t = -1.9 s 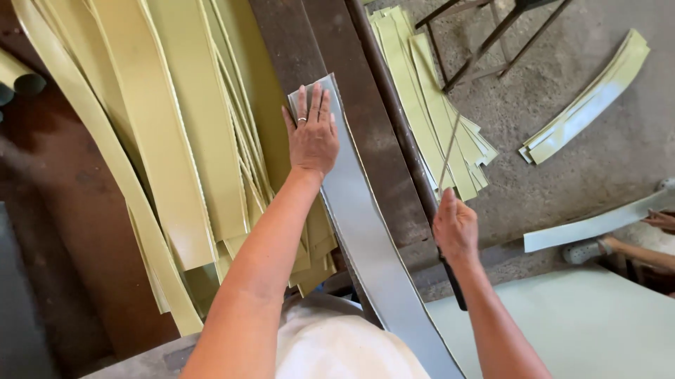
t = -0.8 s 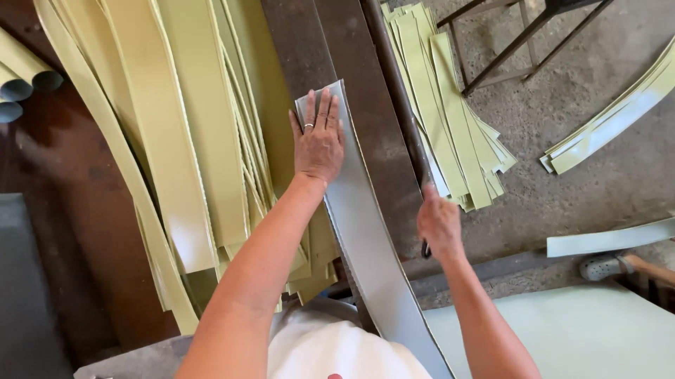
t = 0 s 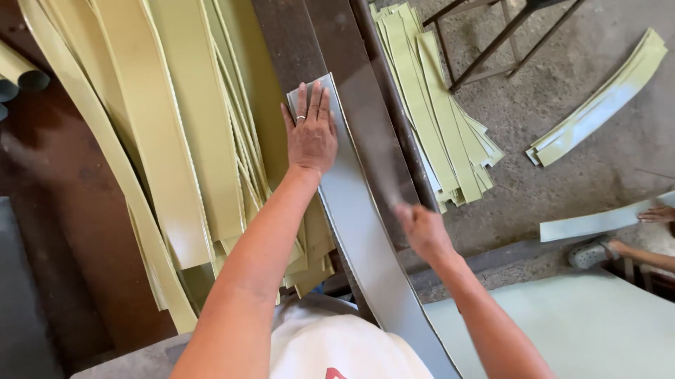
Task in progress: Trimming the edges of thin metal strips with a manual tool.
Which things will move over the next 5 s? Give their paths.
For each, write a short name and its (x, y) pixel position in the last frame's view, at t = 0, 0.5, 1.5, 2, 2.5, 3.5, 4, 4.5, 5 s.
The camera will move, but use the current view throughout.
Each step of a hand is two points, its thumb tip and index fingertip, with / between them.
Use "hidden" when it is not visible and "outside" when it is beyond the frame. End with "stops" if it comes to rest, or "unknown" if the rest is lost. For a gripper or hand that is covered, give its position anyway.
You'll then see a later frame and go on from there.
curved grey sheet-metal strip: (376, 265) (378, 267) (310, 129) (313, 117) (311, 112) (306, 114) (304, 117) (302, 113) (304, 146)
flat steel bar tool with black handle: (386, 174) (432, 262) (426, 234) (428, 242) (395, 261) (389, 236) (376, 200) (399, 205) (373, 190)
left hand: (330, 118)/(324, 91) (339, 141)/(324, 119) (343, 222)/(337, 231) (339, 191)/(328, 207) (337, 182)/(321, 198) (333, 196)/(322, 207) (333, 208)/(324, 217) (335, 206)/(325, 218) (334, 206)/(298, 169)
right hand: (417, 202)/(420, 227) (421, 312)/(435, 319) (426, 318)/(432, 327) (427, 324)/(437, 331) (417, 324)/(432, 336) (404, 315)/(418, 325) (379, 277)/(394, 284) (388, 287)/(403, 294) (376, 274)/(390, 286)

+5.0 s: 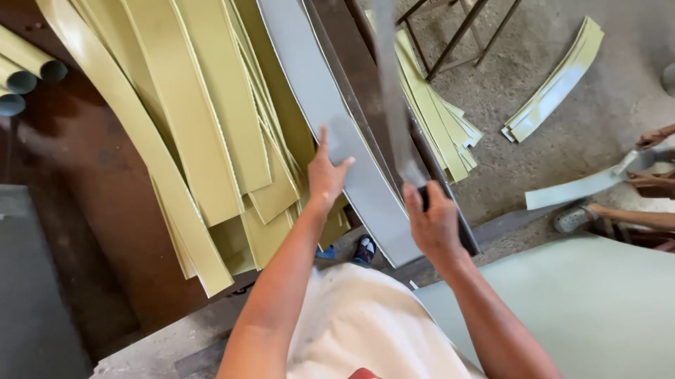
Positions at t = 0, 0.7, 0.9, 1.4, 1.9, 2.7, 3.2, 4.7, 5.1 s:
curved grey sheet-metal strip: (322, 105) (326, 116) (328, 116) (347, 145) (356, 157) (356, 161) (360, 168) (367, 173) (366, 174)
flat steel bar tool with black handle: (397, 116) (369, 151) (402, 118) (386, 158) (432, 103) (382, 153) (421, 76) (365, 36) (348, 11)
left hand: (352, 160)/(317, 128) (361, 173)/(331, 135) (361, 172)/(331, 133) (377, 201)/(348, 157) (355, 151)/(317, 95) (356, 153)/(318, 97) (344, 139)/(310, 80) (350, 144)/(314, 85) (350, 144)/(316, 86)
right hand: (408, 190)/(419, 204) (393, 194)/(408, 203) (397, 197)/(413, 207) (405, 210)/(421, 222) (412, 180)/(420, 194) (405, 199)/(418, 210) (401, 157)/(409, 174) (375, 95)/(389, 112) (357, 64)/(374, 87)

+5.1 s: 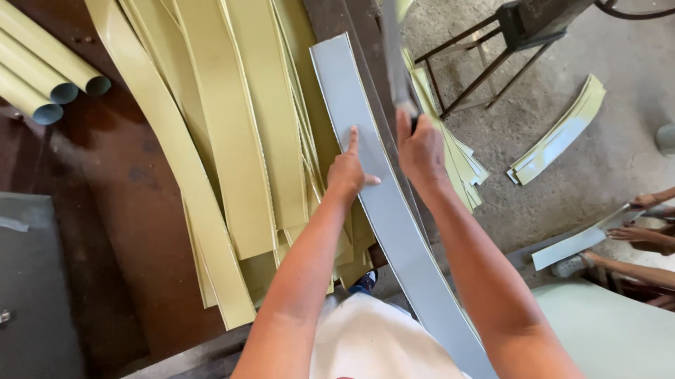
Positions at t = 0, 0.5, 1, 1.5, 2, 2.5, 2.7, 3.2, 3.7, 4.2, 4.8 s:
curved grey sheet-metal strip: (390, 216) (393, 211) (393, 217) (338, 331) (331, 283) (330, 93) (338, 104) (348, 91) (340, 82) (339, 94) (341, 98)
flat steel bar tool with black handle: (395, 63) (383, 90) (456, 230) (426, 200) (427, 183) (409, 232) (405, 231) (407, 238) (435, 269) (411, 284) (403, 255)
left hand: (377, 184)/(350, 125) (379, 183)/(353, 122) (370, 172)/(353, 133) (313, 332)/(262, 281) (283, 347)/(269, 354) (318, 160)/(311, 167) (363, 193)/(334, 172) (397, 189)/(380, 166) (381, 176)/(374, 152) (375, 176)/(369, 152) (374, 178)/(368, 154)
right hand: (399, 114)/(409, 135) (393, 126)/(409, 143) (445, 273)/(451, 288) (446, 281)/(468, 272) (467, 256)/(484, 246) (426, 275)/(437, 281) (422, 279)/(430, 274) (418, 285)/(427, 290) (449, 312)/(450, 335) (441, 322)/(444, 342) (446, 282)/(447, 305)

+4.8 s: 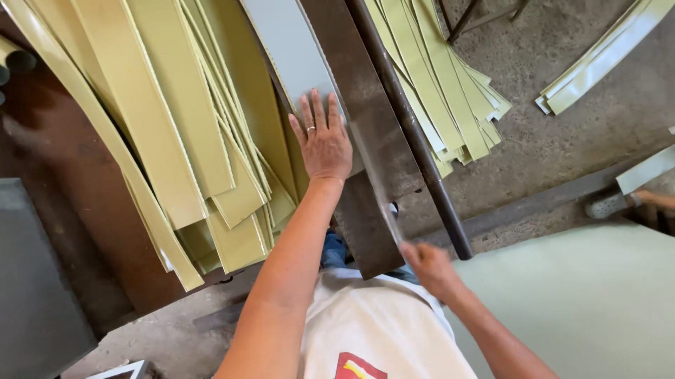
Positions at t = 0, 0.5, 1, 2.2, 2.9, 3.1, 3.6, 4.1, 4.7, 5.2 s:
curved grey sheet-metal strip: (283, 29) (280, 30) (284, 39) (284, 47) (288, 79) (285, 71) (280, 72) (306, 86) (312, 171) (317, 173)
flat steel bar tool with black handle: (384, 205) (427, 177) (406, 163) (392, 149) (419, 122) (365, 150) (399, 84) (384, 138) (415, 245) (402, 236)
left hand: (340, 122)/(330, 95) (336, 125)/(325, 99) (339, 132)/(329, 108) (326, 122)/(313, 95) (325, 113)/(311, 90) (323, 113)/(309, 90) (323, 116)/(311, 93) (361, 158)/(348, 134) (354, 224)/(318, 146) (353, 215)/(322, 135)
right hand: (429, 234)/(431, 258) (420, 205)/(424, 229) (423, 210)/(428, 224) (393, 187)/(403, 209) (407, 158)/(406, 182) (378, 174)/(391, 188) (391, 125)/(394, 158) (382, 195)/(406, 204) (396, 293)/(409, 313) (405, 293)/(414, 302)

